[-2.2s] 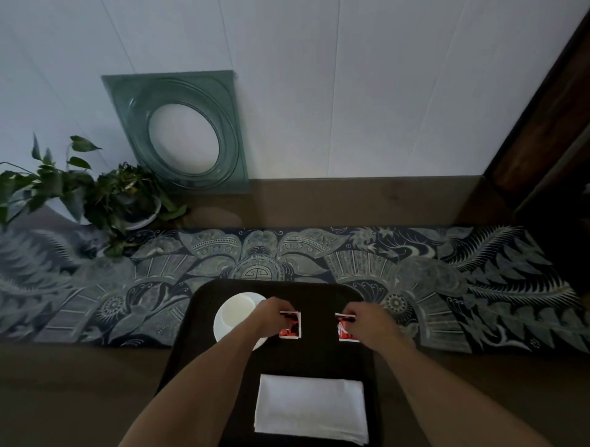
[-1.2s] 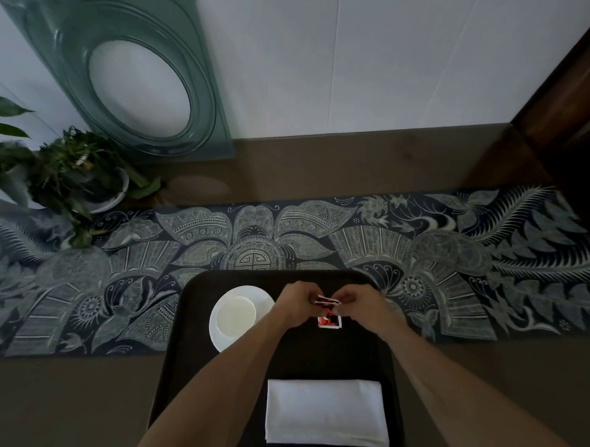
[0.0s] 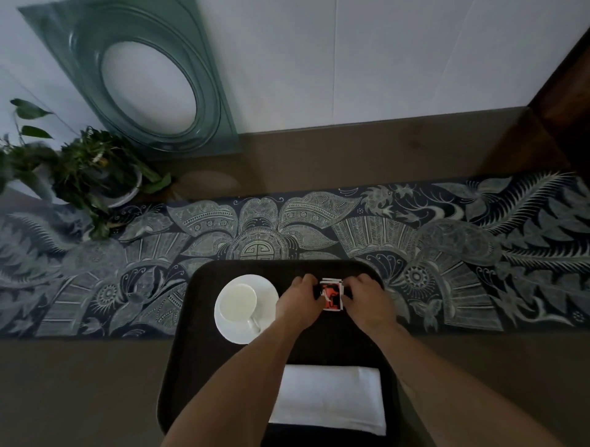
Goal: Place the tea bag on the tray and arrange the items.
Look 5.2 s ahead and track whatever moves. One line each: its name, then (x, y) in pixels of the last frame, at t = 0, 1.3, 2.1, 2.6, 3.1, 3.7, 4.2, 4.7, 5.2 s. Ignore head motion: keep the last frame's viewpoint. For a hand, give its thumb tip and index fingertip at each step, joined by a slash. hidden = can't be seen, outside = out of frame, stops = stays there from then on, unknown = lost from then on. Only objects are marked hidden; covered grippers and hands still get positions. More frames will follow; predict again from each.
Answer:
white cup and saucer: (245, 308) (245, 308) (247, 307) (246, 307) (244, 306) (242, 305) (236, 304) stops
left hand: (324, 296)/(315, 282) (197, 339)/(206, 321) (216, 316)/(235, 272) (223, 335)/(218, 290) (218, 326)/(228, 272) (219, 330)/(222, 277) (216, 329)/(217, 277) stops
right hand: (343, 293)/(344, 283) (273, 344)/(286, 315) (245, 342)/(280, 299) (262, 330)/(270, 279) (257, 337)/(281, 288) (261, 328)/(274, 280) (255, 326)/(269, 279) (253, 326)/(265, 278) (251, 325)/(264, 278)

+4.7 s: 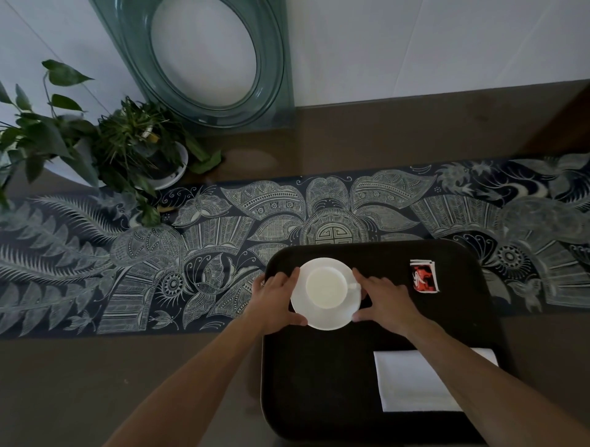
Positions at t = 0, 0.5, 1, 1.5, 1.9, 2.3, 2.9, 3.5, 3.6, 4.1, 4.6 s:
folded white napkin: (431, 382) (431, 382) (431, 382) (431, 382) (431, 382) (431, 382) (437, 379) (430, 379) (422, 378) (371, 370) (374, 368)
left hand: (307, 320)/(296, 265) (305, 320)/(295, 264) (306, 317)/(296, 262) (306, 315)/(291, 264) (309, 333)/(300, 318) (357, 372)/(347, 349) (382, 363)/(377, 343) (366, 357)/(369, 349) (359, 356)/(363, 349) (310, 350)/(309, 342) (311, 346)/(309, 344)
right hand: (351, 314)/(354, 263) (349, 313)/(353, 263) (351, 311)/(354, 260) (353, 314)/(362, 274) (375, 339)/(376, 317) (437, 366)/(430, 344) (488, 369)/(477, 344) (482, 357)/(474, 346) (476, 355)/(468, 347) (419, 350)/(413, 338) (421, 349)/(418, 335)

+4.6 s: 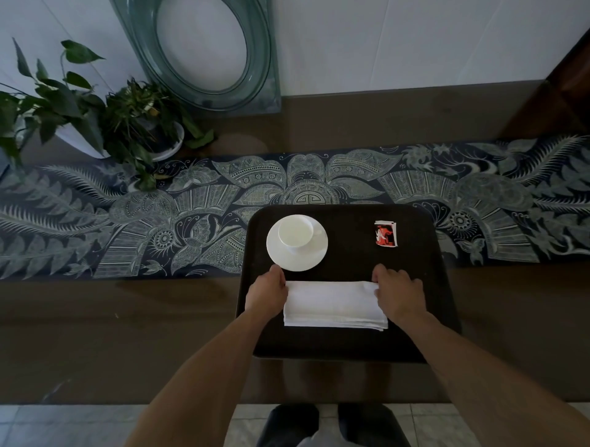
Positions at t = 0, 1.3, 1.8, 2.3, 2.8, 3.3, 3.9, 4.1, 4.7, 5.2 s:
left hand: (281, 286)/(280, 284) (289, 325)/(290, 319) (289, 326)/(289, 319) (331, 304)/(328, 279) (314, 306)/(307, 278) (319, 304)/(317, 282) (328, 305)/(318, 276) (304, 307)/(298, 278) (300, 308)/(292, 276) (351, 289)/(346, 266)
right hand: (376, 290)/(374, 279) (376, 338)/(367, 323) (370, 331)/(363, 321) (336, 305)/(341, 279) (352, 306)/(363, 277) (340, 300)/(343, 274) (346, 304)/(354, 278) (361, 305)/(367, 278) (366, 303)/(373, 276) (399, 289)/(403, 284)

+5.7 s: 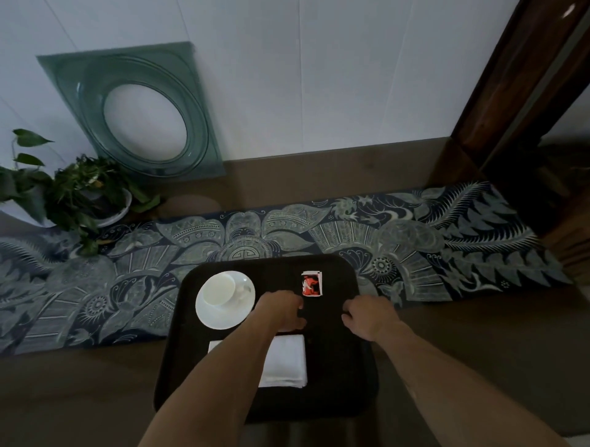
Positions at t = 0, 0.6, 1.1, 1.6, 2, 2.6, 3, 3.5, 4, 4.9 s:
red tea bag packet: (312, 284) (312, 284) (311, 284) (309, 285) (296, 288) stops
left hand: (304, 321)/(299, 305) (299, 300)/(296, 283) (304, 300)/(304, 265) (303, 297)/(300, 271) (290, 300)/(287, 274) (291, 299)/(290, 272) (290, 298)/(289, 272) (291, 298)/(286, 275) (289, 301)/(287, 275) (291, 299)/(286, 270)
right hand: (342, 311)/(348, 310) (328, 293)/(330, 278) (316, 296)/(318, 263) (314, 296)/(313, 270) (302, 298)/(301, 273) (301, 298)/(303, 273) (300, 299)/(302, 272) (301, 298)/(300, 271) (299, 299)/(301, 273) (303, 301)/(308, 274)

